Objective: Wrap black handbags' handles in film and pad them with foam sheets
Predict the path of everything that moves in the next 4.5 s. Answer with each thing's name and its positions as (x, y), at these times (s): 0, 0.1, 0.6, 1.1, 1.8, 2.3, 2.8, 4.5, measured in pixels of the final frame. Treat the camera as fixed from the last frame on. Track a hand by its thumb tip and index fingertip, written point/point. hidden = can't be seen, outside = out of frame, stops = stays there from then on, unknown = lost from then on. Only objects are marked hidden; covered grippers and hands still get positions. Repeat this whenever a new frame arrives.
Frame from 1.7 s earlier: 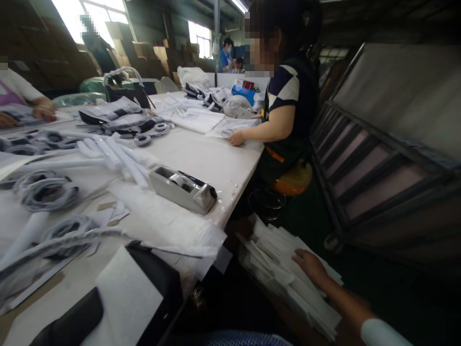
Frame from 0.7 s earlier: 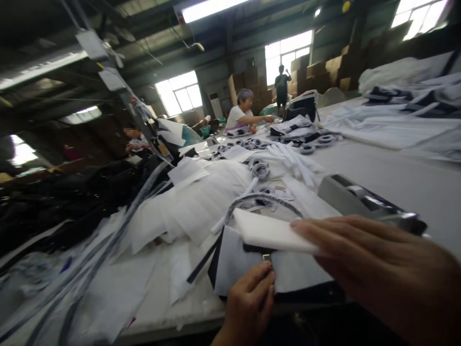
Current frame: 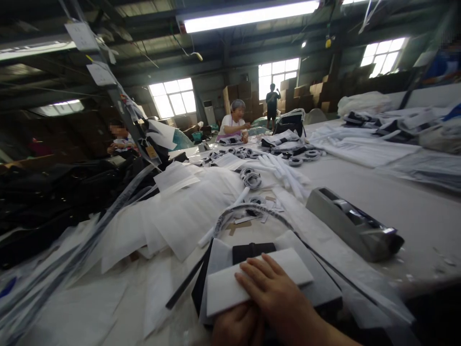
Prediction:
left hand: (257, 316)/(265, 313) (257, 313)/(263, 316) (255, 313)/(262, 314) (255, 315)/(262, 315) (250, 330)/(260, 323) (275, 336)/(270, 289) (273, 320)/(279, 295) unknown
right hand: (248, 288)/(236, 274) (256, 287)/(240, 274) (258, 294)/(242, 274) (254, 300)/(245, 275) (252, 301)/(246, 277) (273, 313)/(262, 287) (308, 325)/(282, 303) (337, 227)/(323, 210)

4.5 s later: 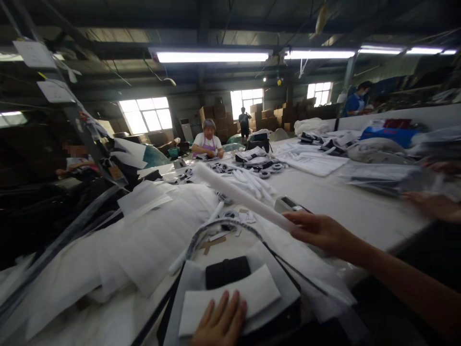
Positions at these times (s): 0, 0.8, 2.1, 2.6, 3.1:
white rectangular foam pad: hidden (230, 297) (234, 304) (239, 302) (225, 299)
right hand: (290, 231)/(280, 217) (292, 338)/(272, 329) (294, 328)/(270, 313) unknown

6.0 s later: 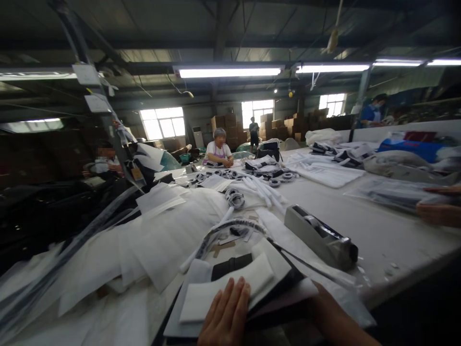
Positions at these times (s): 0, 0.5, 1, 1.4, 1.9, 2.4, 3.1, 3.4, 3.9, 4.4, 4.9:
white rectangular foam pad: (228, 291) (240, 301) (240, 302) (241, 302) (241, 301) (240, 301) (240, 301) (240, 300) (242, 301) (241, 299) (241, 289)
black handbag with wrapped handles: (234, 288) (242, 297) (242, 297) (242, 297) (242, 297) (242, 297) (242, 296) (241, 296) (242, 299) (242, 297) (241, 289)
long translucent wrapping strip: hidden hidden hidden hidden hidden hidden (237, 230) (251, 244) (268, 284) (273, 305) (269, 294)
left hand: (236, 313)/(248, 287) (254, 327)/(263, 303) (252, 328)/(262, 302) (251, 328)/(262, 302) (254, 323)/(263, 301) (253, 325)/(263, 301) (252, 324)/(263, 301) (252, 324)/(262, 301) (263, 338)/(264, 308) (264, 335)/(270, 308) (257, 315)/(262, 286)
right hand: (293, 288)/(284, 287) (266, 249)/(261, 248) (240, 251)/(241, 249) (239, 256)/(243, 256) (237, 252)/(240, 252) (232, 244)/(234, 248) (240, 233)/(237, 218) (255, 260)/(248, 224) (296, 327)/(277, 311) outside/(334, 340) (300, 337)/(296, 320)

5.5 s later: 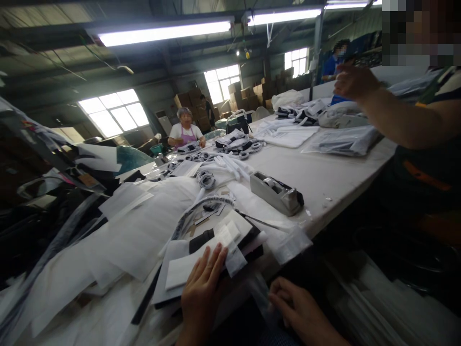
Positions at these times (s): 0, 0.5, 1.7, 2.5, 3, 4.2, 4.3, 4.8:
long translucent wrapping strip: (232, 250) (231, 245) (231, 247) (225, 242) (223, 237) (229, 242) (229, 241) (231, 246)
left hand: (222, 270)/(225, 250) (221, 272)/(231, 255) (228, 273)/(231, 256) (230, 274)/(228, 253) (222, 264)/(226, 249) (226, 276)/(235, 260) stops
right hand: (269, 294)/(273, 305) (267, 273)/(252, 262) (252, 269)/(238, 269) (233, 257)/(227, 249) (232, 250)/(226, 249) (274, 284)/(255, 284) (274, 285)/(255, 285) (260, 290)/(247, 291)

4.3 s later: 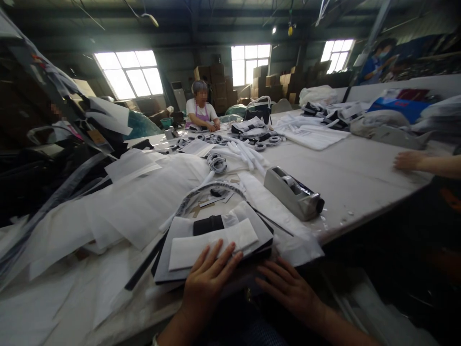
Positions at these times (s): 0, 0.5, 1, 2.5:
right hand: (278, 288)/(257, 283) (265, 291)/(249, 288) (261, 292)/(246, 289) (250, 249)/(243, 251)

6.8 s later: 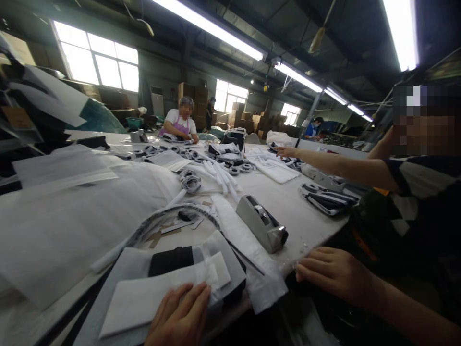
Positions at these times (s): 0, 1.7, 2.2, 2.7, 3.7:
white rectangular foam pad: (167, 297) hidden hidden (177, 289) (174, 291)
long translucent wrapping strip: (211, 274) hidden hidden (210, 272) (207, 282)

